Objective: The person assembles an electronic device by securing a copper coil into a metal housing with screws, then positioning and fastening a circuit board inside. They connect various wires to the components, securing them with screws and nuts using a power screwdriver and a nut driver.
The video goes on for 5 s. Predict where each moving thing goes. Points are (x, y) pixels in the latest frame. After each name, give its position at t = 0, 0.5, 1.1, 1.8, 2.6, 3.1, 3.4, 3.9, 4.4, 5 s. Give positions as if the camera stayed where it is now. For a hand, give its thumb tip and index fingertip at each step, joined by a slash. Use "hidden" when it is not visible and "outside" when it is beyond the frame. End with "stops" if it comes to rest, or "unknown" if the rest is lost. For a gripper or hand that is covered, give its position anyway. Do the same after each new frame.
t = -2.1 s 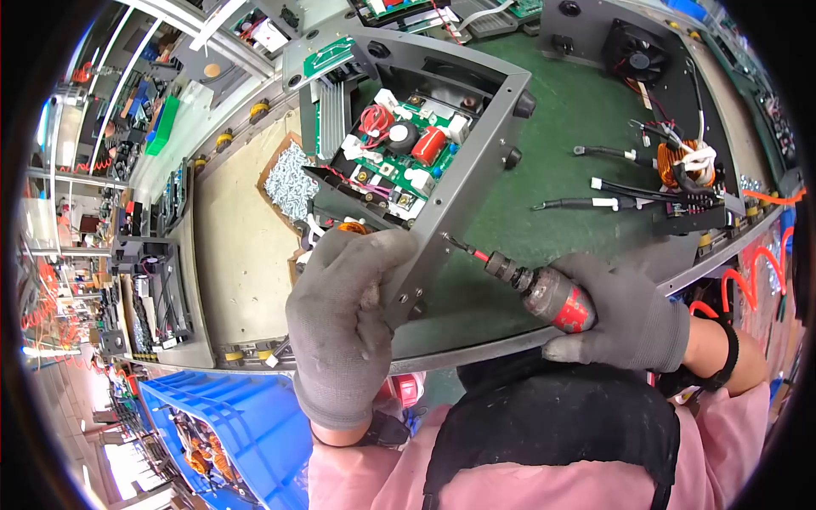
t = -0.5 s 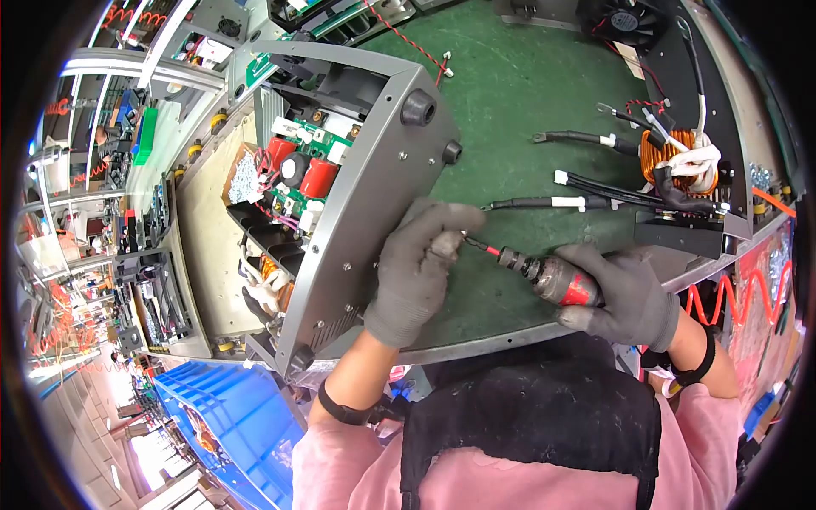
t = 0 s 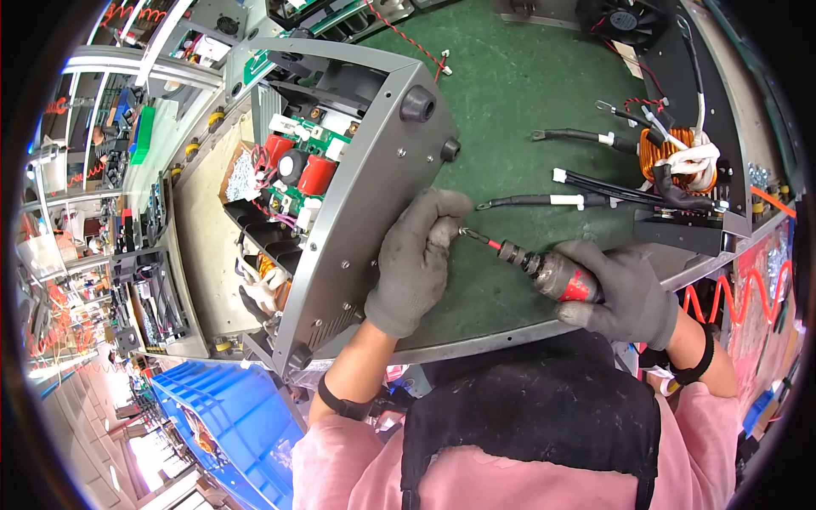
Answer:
red and black power screwdriver: (556, 274) (554, 277) (541, 279) (416, 352) (574, 354) (663, 274) (683, 166) (632, 143) (630, 142) (618, 127)
grey metal housing with copper coil: (669, 121) (669, 121) (669, 121) (669, 121) (487, 126) (439, 148) (439, 157) (451, 138) (460, 136) (471, 141)
finned aluminium heatsink module: (265, 110) (265, 110) (269, 131) (121, 194) (431, 69) (446, 129) hidden hidden hidden hidden
small silver screw: (459, 231) (453, 225) (450, 238) (320, 349) (431, 299) (550, 154) (615, 84) (566, 91) (564, 87) (548, 85)
left hand: (454, 219)/(462, 210) (428, 244)/(437, 230) (259, 118)/(241, 152) (120, 187)/(115, 207) (445, 65)/(402, 73) (467, 112)/(428, 107) (458, 131)/(448, 118) (450, 143)/(449, 121) (444, 139)/(450, 114) (452, 143)/(457, 124)
right hand: (558, 318)/(566, 251) (555, 321)/(561, 254) (548, 328)/(553, 254) (438, 387)/(428, 319) (564, 394)/(582, 249) (661, 336)/(666, 220) (690, 219)/(686, 157) (658, 190)/(644, 136) (655, 185)/(642, 132) (641, 158)/(634, 116)

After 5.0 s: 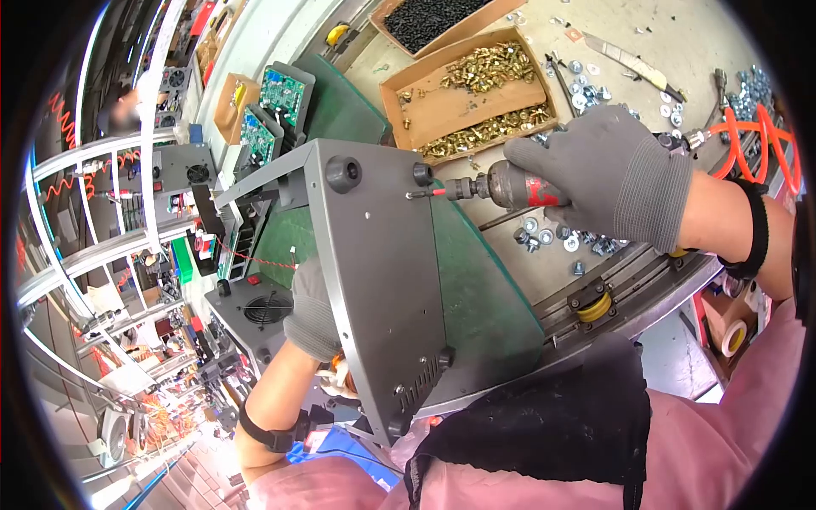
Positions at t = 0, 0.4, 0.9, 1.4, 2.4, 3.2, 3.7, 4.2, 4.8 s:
red and black power screwdriver: (516, 185) (535, 183) (453, 304) (462, 304) (560, 276) (541, 311) (524, 308) (543, 302) (447, 349)
grey metal housing with copper coil: (376, 274) (372, 285) (372, 285) (372, 285) (372, 285) (372, 276) (381, 280) (365, 289) (365, 289)
small silver screw: hidden (308, 240) (324, 248) (324, 252) (405, 247) (433, 311) (427, 309) (427, 306) hidden
small silver screw: hidden hidden hidden hidden hidden hidden hidden (309, 282) (296, 332)
left hand: (369, 274)/(369, 252) (302, 257)/(312, 223) (259, 308)/(271, 267) (247, 294)/(305, 275) (306, 265)/(323, 265) (367, 317)/(377, 291) (376, 310)/(385, 283) (328, 286)/(340, 264) (272, 333)/(293, 307)
right hand: (562, 204)/(533, 158) (565, 224)/(547, 162) (489, 356)/(452, 269) (498, 357)/(467, 272) (581, 341)/(563, 257) (576, 348)/(546, 279) (556, 330)/(535, 287) (563, 340)/(545, 276) (474, 390)/(446, 324)

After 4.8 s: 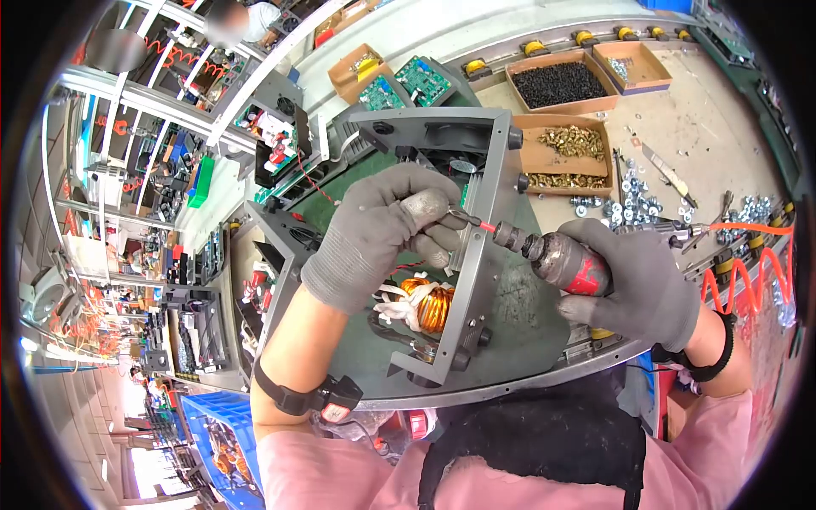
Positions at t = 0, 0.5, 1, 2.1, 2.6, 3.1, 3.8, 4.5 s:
red and black power screwdriver: (561, 261) (578, 221) (598, 197) (633, 223) (625, 223) (606, 215) (597, 200) (599, 199)
green circuit board module with red capacitors: (278, 147) (278, 147) (281, 145) (399, 195) (414, 207) (413, 210) (416, 210) (420, 207)
small silver screw: (449, 210) (472, 143) (506, 128) (542, 159) (535, 171) (517, 176) (510, 176) (509, 176)
left hand: (440, 194)/(449, 194) (399, 152)/(379, 116) (296, 178)/(287, 171) (369, 181)/(384, 169) (401, 200)/(413, 195) (394, 198)/(408, 187) (396, 196)/(410, 184) (383, 193)/(390, 186)
right hand: (567, 306)/(569, 239) (577, 274)/(577, 199) (602, 247)/(602, 177) (642, 294)/(632, 203) (639, 270)/(630, 203) (627, 252)/(614, 199) (626, 219)/(614, 186) (620, 219)/(614, 179)

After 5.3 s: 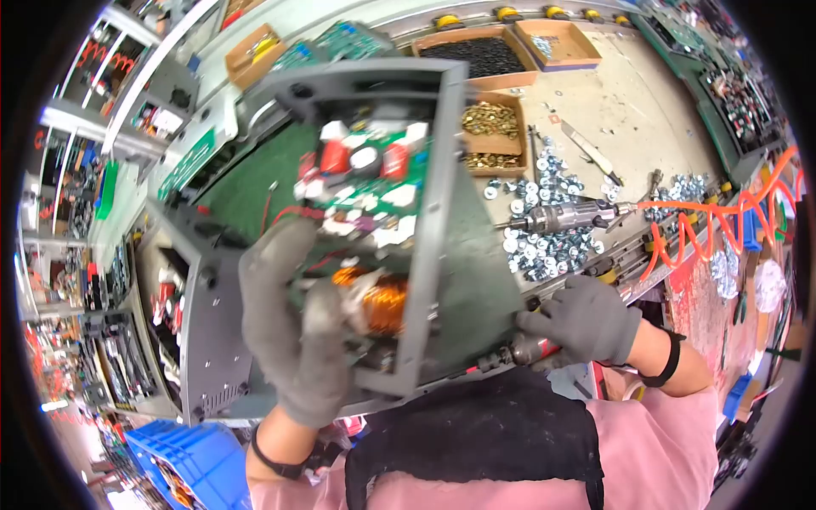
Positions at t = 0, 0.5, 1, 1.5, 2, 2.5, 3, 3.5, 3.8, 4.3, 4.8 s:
red and black power screwdriver: (525, 349) (477, 381) (472, 366) (453, 376) (447, 420) (601, 323) (640, 249) (642, 247) (650, 236) (654, 244) (610, 265)
grey metal housing with copper coil: (402, 229) (402, 229) (402, 229) (402, 229) (402, 229) (402, 229) (402, 229) (402, 229) (402, 229) (402, 229) (438, 208)
green circuit board module with red capacitors: (363, 176) (363, 176) (363, 176) (363, 176) (363, 176) (363, 176) (363, 176) (363, 176) (363, 176) (363, 176) (438, 139)
small silver screw: hidden hidden hidden hidden hidden hidden (565, 167) (558, 143) (577, 155) (579, 159) (530, 217)
left hand: (323, 294)/(309, 235) (347, 406)/(358, 381) (196, 322)/(197, 318) (190, 291)/(192, 284) (129, 294)/(129, 285) (433, 233)/(422, 189) (555, 176)/(551, 154) (574, 159)/(554, 127) (587, 174)/(571, 136) (614, 164)/(600, 80) (402, 109)/(422, 126)
right hand: (541, 366)/(528, 320) (499, 391)/(466, 346) (492, 396)/(460, 329) (471, 400)/(436, 344) (456, 457)/(434, 396) (581, 375)/(610, 280) (626, 299)/(646, 218) (633, 297)/(644, 219) (639, 281)/(649, 216) (644, 308)/(649, 221) (625, 310)/(620, 245)

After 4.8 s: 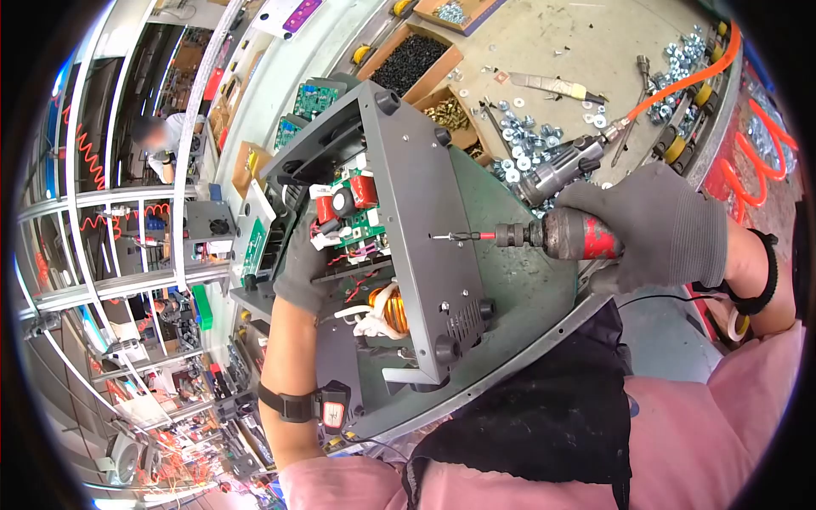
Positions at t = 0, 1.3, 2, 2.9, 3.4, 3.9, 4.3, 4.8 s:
red and black power screwdriver: (567, 235) (692, 233) hidden hidden hidden hidden hidden hidden
grey metal housing with copper coil: (325, 357) (325, 357) (325, 357) (338, 321) (337, 322) (327, 303) (324, 282) (346, 275)
grey metal housing with copper coil: (408, 242) (333, 276) (333, 276) (428, 84) (456, 83) (537, 129) (607, 77) (608, 113)
green circuit board module with red capacitors: (349, 210) (281, 252) (281, 252) (405, 50) (419, 20) hidden hidden hidden
left hand: (323, 198)/(350, 195) (383, 378)/(353, 328) (412, 331)/(395, 309) (301, 427)/(302, 411) (301, 425)/(286, 407) (281, 398)/(260, 379) (264, 379)/(251, 354) (277, 314)/(273, 310)
right hand: (609, 279)/(573, 204) (714, 238)/(704, 205) (696, 188)/(684, 147) outside outside (637, 55)/(638, 11) unknown

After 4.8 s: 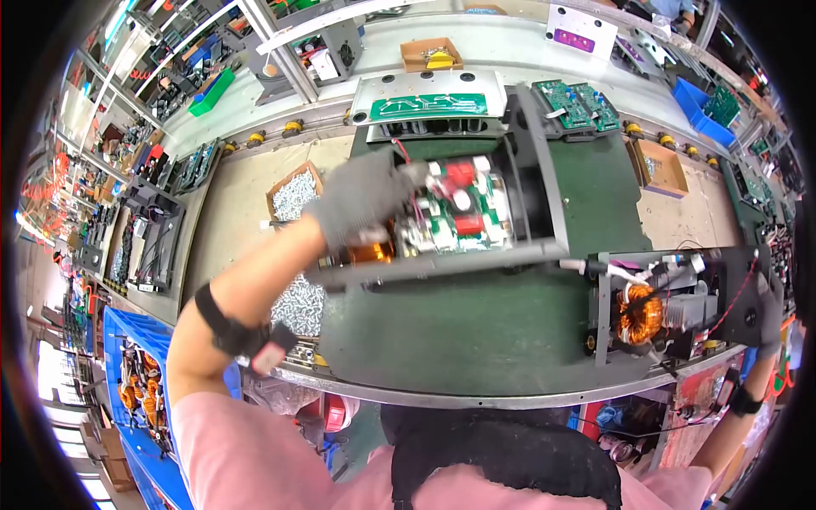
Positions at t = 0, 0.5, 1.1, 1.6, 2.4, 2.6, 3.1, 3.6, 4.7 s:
grey metal housing with copper coil: (446, 217) (500, 328) (514, 333) (501, 375) (455, 332) (474, 333) (525, 337) (511, 320) (514, 322)
grey metal housing with copper coil: (682, 303) (690, 349) (677, 224) (628, 212) stops
green circuit board module with red capacitors: hidden (688, 362) (668, 239) (630, 218) stops
thick black and white coil cable: hidden (305, 235) (302, 244) (269, 355) (351, 418) (363, 424) (401, 400) (401, 400) (417, 423)
left hand: (417, 181)/(395, 171) (459, 396)/(420, 349) (445, 389)/(451, 357) (441, 425)/(447, 418) (381, 435)/(407, 420) (300, 432)/(326, 426) (423, 310)/(428, 306) (423, 301)/(426, 290) (439, 296)/(445, 285)
right hand: (761, 276)/(757, 263) (727, 392)/(729, 385) (721, 298)/(732, 291) (650, 282)/(595, 282) (549, 419)/(562, 409) (564, 405)/(581, 398) (464, 287)/(466, 277) (451, 296)/(447, 283) (433, 408)/(422, 392)

